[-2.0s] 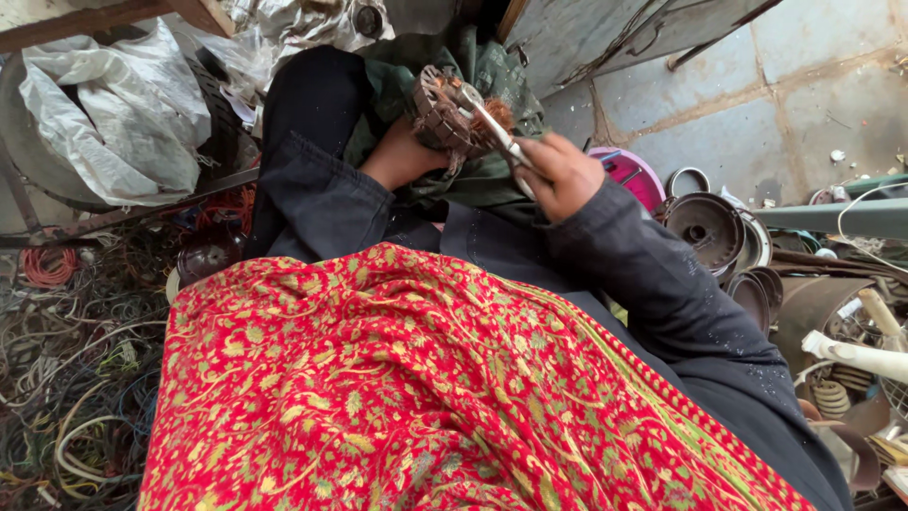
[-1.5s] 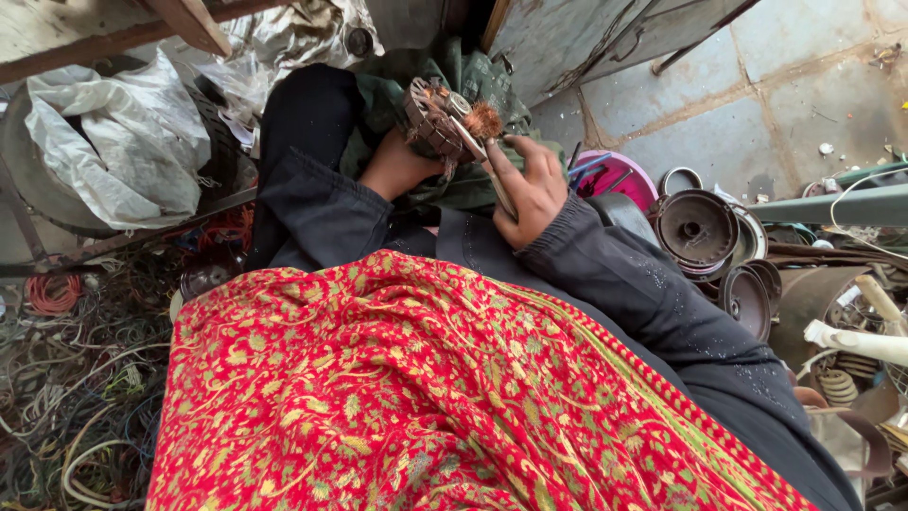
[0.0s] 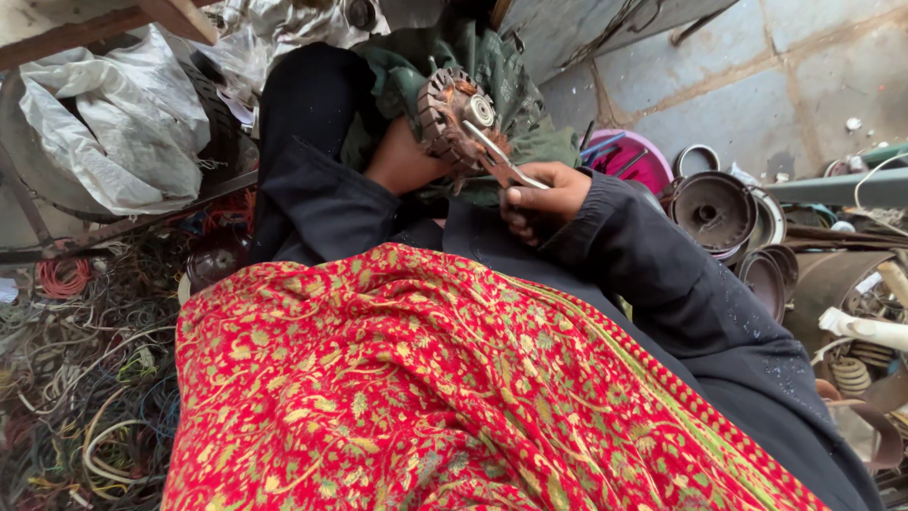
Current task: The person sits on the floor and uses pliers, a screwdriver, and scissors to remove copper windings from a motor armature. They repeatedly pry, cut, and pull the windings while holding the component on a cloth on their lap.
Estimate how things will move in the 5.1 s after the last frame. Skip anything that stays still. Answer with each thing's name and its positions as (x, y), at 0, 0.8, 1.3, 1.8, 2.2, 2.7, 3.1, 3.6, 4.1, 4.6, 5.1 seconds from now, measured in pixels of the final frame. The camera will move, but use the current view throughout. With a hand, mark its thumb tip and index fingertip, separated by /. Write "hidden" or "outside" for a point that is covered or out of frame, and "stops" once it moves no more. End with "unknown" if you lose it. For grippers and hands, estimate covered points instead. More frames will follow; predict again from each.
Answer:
round slotted motor armature: (457, 118) (448, 102) (425, 97) (439, 98) (451, 109) (439, 88) (442, 83) (444, 90) (442, 78) (443, 104) (458, 120)
silver long-nose pliers: (501, 166) (502, 127) (491, 102) (494, 110) (517, 154) (535, 103) outside outside (532, 59) (529, 137) (506, 150)
clump of copper windings: (494, 143) (500, 104) (501, 114) (501, 125) (501, 135) (518, 79) hidden hidden hidden hidden hidden
left hand: (469, 157)/(462, 124) (457, 144)/(451, 115) (447, 138)/(441, 93) (454, 130)/(441, 89) (462, 130)/(446, 122) (456, 121)/(444, 88) (456, 123)/(444, 91) (459, 129)/(451, 96) (457, 127)/(455, 94) (452, 144)/(447, 105) (458, 160)/(455, 116)
right hand: (513, 197)/(514, 206) (502, 180)/(524, 144) (522, 142)/(514, 80) (516, 133)/(518, 113) (522, 185)/(530, 195) (531, 135)/(524, 144) outside outside outside (540, 162)/(541, 112) (527, 168)/(517, 119)

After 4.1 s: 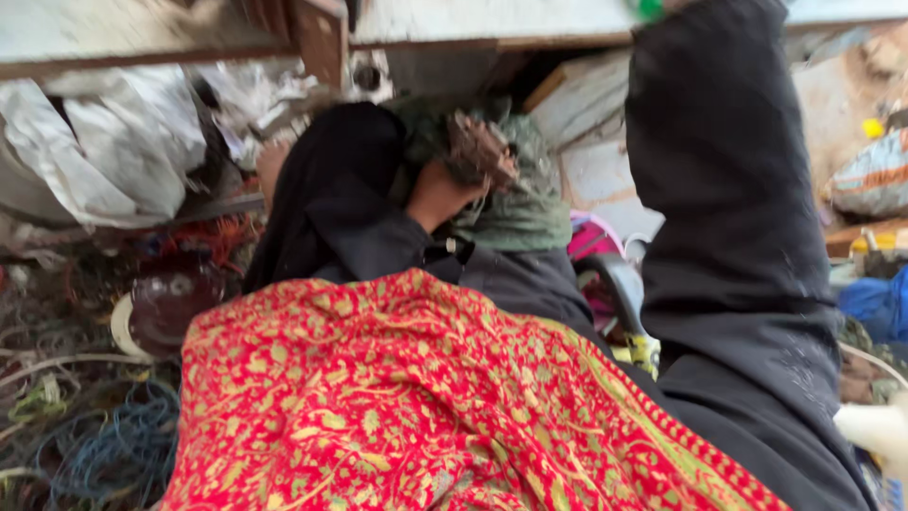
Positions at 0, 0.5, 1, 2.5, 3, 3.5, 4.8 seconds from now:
round slotted motor armature: (481, 150) (476, 171) (486, 186) (486, 198) (461, 175) (456, 173) (509, 165)
silver long-nose pliers: (566, 149) (559, 209) (538, 216) (538, 259) (531, 227) (524, 230) (566, 227)
left hand: (488, 192)/(489, 165) (481, 205)/(479, 172) (483, 220)/(484, 183) (486, 228)/(495, 208) (474, 213)/(464, 168) (474, 208)/(473, 176) (501, 201)/(502, 182)
right hand: (609, 90)/(607, 54) (566, 230)/(573, 190) (553, 233)/(552, 193) (553, 288)/(534, 269) (537, 252)/(522, 238) (532, 251)/(516, 243) (580, 247)/(571, 230)

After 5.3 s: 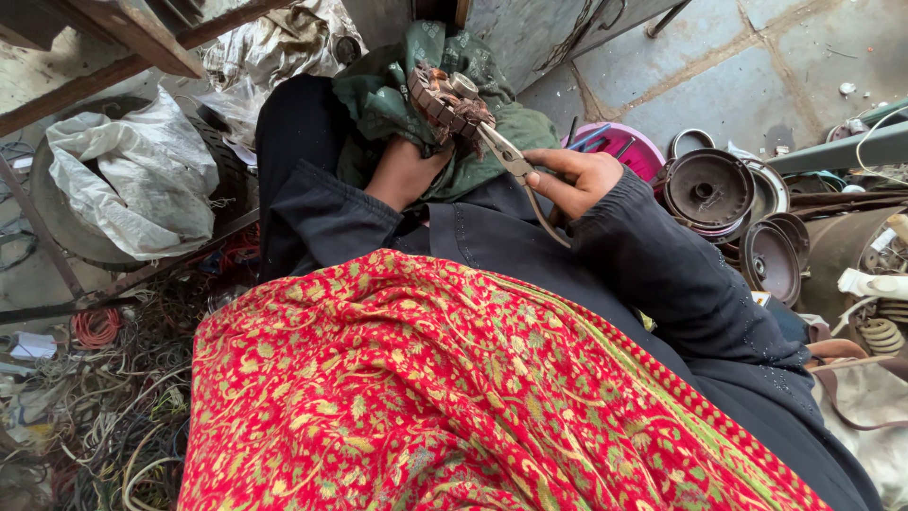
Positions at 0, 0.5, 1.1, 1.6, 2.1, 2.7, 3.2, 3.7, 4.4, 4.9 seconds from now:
round slotted motor armature: (450, 104) (448, 108) (453, 109) (448, 101) (444, 110) (428, 120) (425, 123) (427, 124) stops
silver long-nose pliers: (515, 163) (517, 160) (522, 160) (507, 155) (505, 170) (526, 156) (538, 148) (537, 150) (546, 144) (537, 134)
left hand: (450, 147)/(450, 128) (450, 151)/(447, 130) (453, 160)/(440, 154) (456, 154)/(446, 145) (452, 152)/(447, 123) (443, 159)/(431, 126) stops
right hand: (532, 182)/(527, 159) (537, 183)/(533, 158) (539, 176)/(527, 160) (517, 170)/(512, 141) (520, 189)/(508, 167) (544, 169)/(536, 177) (550, 172)/(536, 158) (540, 174)/(536, 159) (545, 171)/(541, 153) (532, 172)/(526, 147)

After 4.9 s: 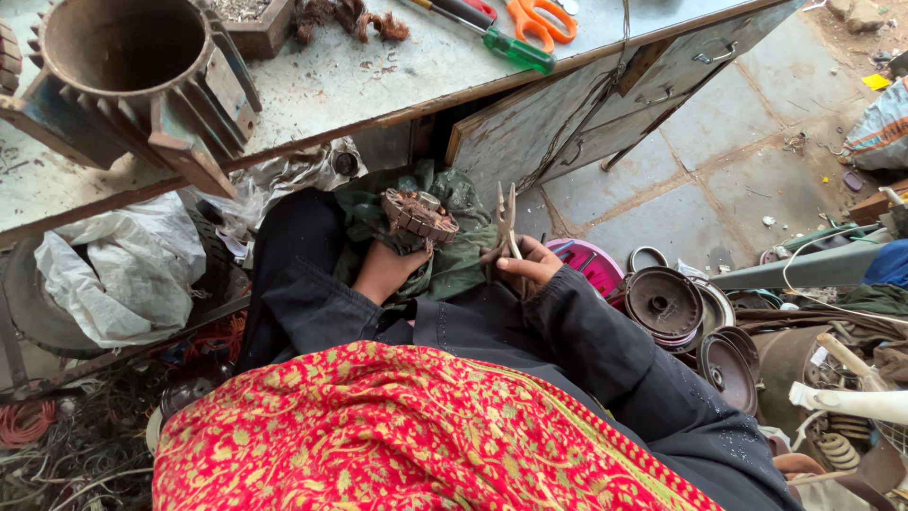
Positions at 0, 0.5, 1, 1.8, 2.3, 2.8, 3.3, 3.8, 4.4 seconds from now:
round slotted motor armature: (420, 216) (420, 214) (421, 214) (422, 208) (435, 227) (438, 263) (432, 246) (429, 257) (437, 252)
silver long-nose pliers: (508, 231) (506, 228) (507, 228) (505, 224) (488, 245) (491, 273) (474, 247) (463, 249) (477, 251)
left hand: (430, 252)/(423, 224) (432, 250)/(425, 222) (432, 250)/(424, 221) (435, 245)/(425, 212) (431, 268)/(435, 232) (430, 298)/(456, 266) (427, 274)/(436, 239) (427, 279)/(437, 255) (438, 277)/(446, 249)
right hand: (505, 261)/(499, 241) (514, 241)/(503, 242) (516, 241)/(504, 240) (514, 240)/(502, 237) (506, 270)/(494, 263) (507, 292)/(503, 276) (489, 266)/(484, 249) (478, 262)/(474, 245) (500, 267)/(484, 253)

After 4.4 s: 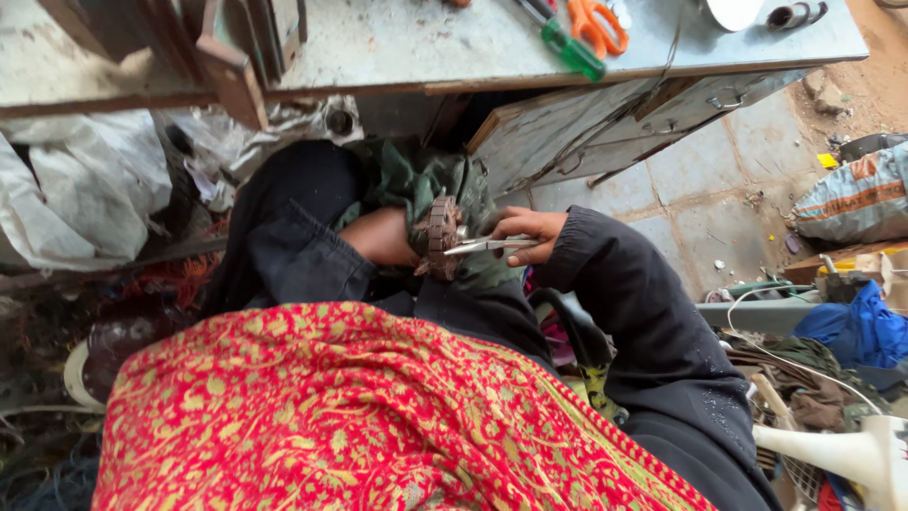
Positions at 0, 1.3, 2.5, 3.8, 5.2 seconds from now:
round slotted motor armature: (444, 237) (452, 228) (465, 234) stops
silver long-nose pliers: (491, 244) (495, 246) (505, 249) (508, 259) (496, 260)
right hand: (511, 265)/(497, 248) (509, 274)/(506, 249) (523, 279)/(508, 258) (525, 287)/(514, 273) (509, 288)/(503, 293)

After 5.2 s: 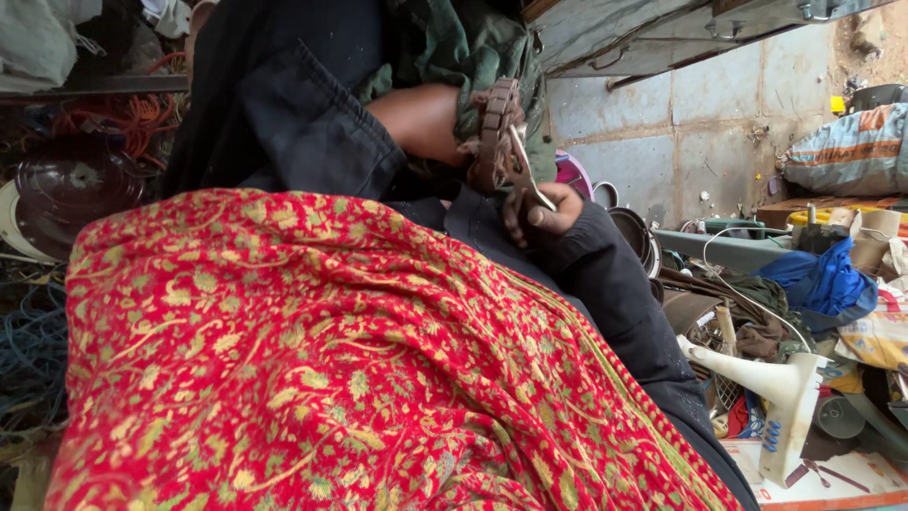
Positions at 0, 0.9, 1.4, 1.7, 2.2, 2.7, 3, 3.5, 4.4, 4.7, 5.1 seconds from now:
round slotted motor armature: (498, 135) (498, 144) (496, 141) (500, 140) (499, 142) (498, 143) (501, 145) (503, 148) (477, 135) (479, 139) (482, 142)
silver long-nose pliers: (525, 180) (542, 186) (575, 190) (557, 187) (550, 189) (554, 188) (567, 185) (568, 185) (524, 192) stops
left hand: (472, 159)/(485, 131) (475, 159)/(481, 135) (478, 160)/(482, 133) (475, 158)/(479, 130) (474, 153)/(477, 131) (470, 151)/(472, 131) (471, 146)/(471, 127) (463, 140)/(466, 123) (461, 147)/(460, 121) stops
right hand: (536, 217)/(522, 219) (543, 215)/(553, 208) (579, 221)/(565, 213) (564, 216)/(557, 218) (553, 215)/(558, 218) (556, 216)/(562, 209) (569, 215)/(586, 212) (574, 217)/(587, 209) (539, 222)/(532, 224) (531, 219)/(523, 217) (523, 219)/(525, 215)

